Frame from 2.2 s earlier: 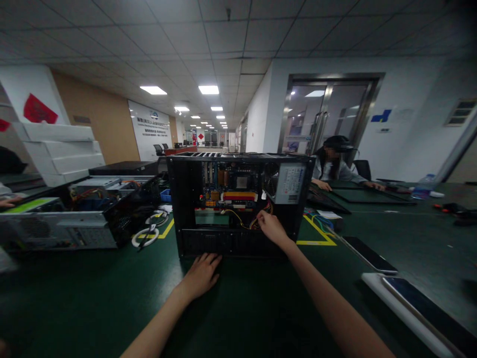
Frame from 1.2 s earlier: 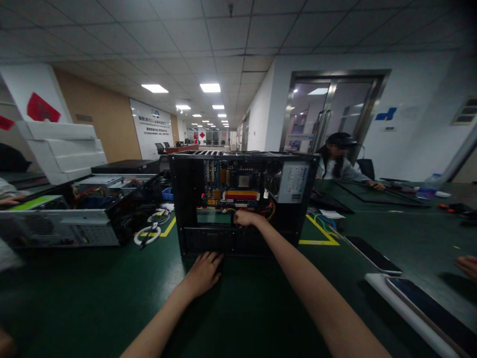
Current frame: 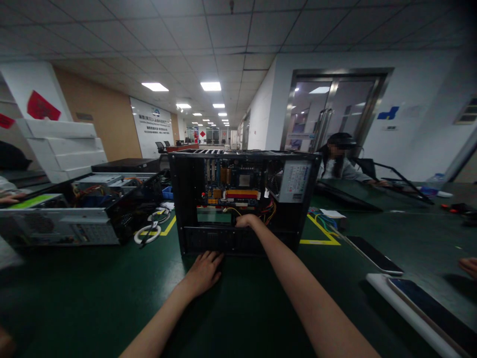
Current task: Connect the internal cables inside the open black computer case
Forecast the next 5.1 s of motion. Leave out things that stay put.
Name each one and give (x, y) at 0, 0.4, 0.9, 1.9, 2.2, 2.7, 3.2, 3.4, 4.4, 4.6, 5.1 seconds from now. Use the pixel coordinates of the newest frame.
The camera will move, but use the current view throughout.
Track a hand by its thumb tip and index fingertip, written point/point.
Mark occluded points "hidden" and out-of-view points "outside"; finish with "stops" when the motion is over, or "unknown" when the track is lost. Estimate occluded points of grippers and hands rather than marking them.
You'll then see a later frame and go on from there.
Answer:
bundle of red, yellow and black power cables: (253, 214) (252, 213) (242, 216) (242, 215) (241, 216) (241, 216) (241, 216) (242, 216) (257, 219) stops
right hand: (236, 232)/(235, 233) (236, 226)/(235, 227) (244, 211)/(241, 211) (245, 209)/(245, 209) (245, 209)/(245, 209) (245, 209)/(245, 208) (245, 208)/(243, 208) (244, 207)/(243, 208) (261, 215)/(259, 214) (265, 216)/(262, 216) (265, 223)/(264, 224)

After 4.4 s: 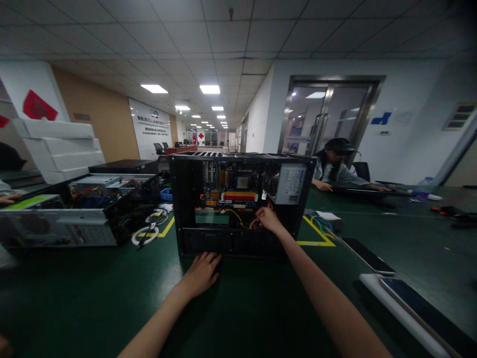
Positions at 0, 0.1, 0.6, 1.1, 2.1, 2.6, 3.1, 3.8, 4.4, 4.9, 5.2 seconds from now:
bundle of red, yellow and black power cables: (254, 221) (255, 221) (257, 220) (252, 220) (252, 215) (253, 215) (251, 214) (238, 218) stops
right hand: (258, 217)/(256, 216) (262, 218)/(260, 218) (262, 225)/(261, 226) (249, 222)/(247, 223) (234, 228)/(232, 227) (234, 233)/(233, 232) (232, 228)/(233, 228) (244, 213)/(240, 214) (245, 212)/(242, 213) stops

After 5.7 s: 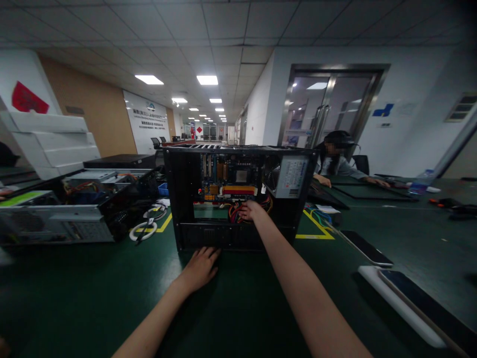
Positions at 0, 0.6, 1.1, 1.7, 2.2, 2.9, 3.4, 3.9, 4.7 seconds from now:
bundle of red, yellow and black power cables: (238, 213) (240, 213) (250, 214) (253, 216) (252, 213) (251, 209) (251, 209) (251, 209) (238, 213)
right hand: (244, 204)/(241, 204) (239, 204)/(240, 205) (253, 202)/(251, 201) (257, 217)/(257, 219) unknown

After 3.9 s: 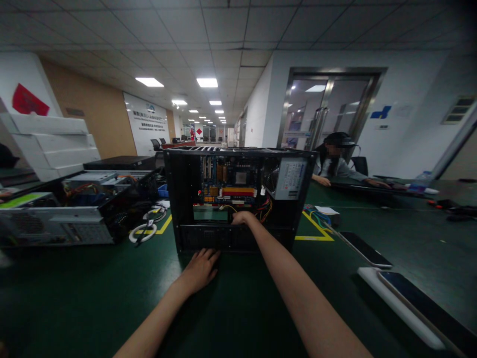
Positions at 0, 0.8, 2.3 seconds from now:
bundle of red, yellow and black power cables: (250, 211) (238, 215) (238, 214)
right hand: (232, 230)/(232, 228) (240, 208)/(239, 208) (242, 207)/(241, 206)

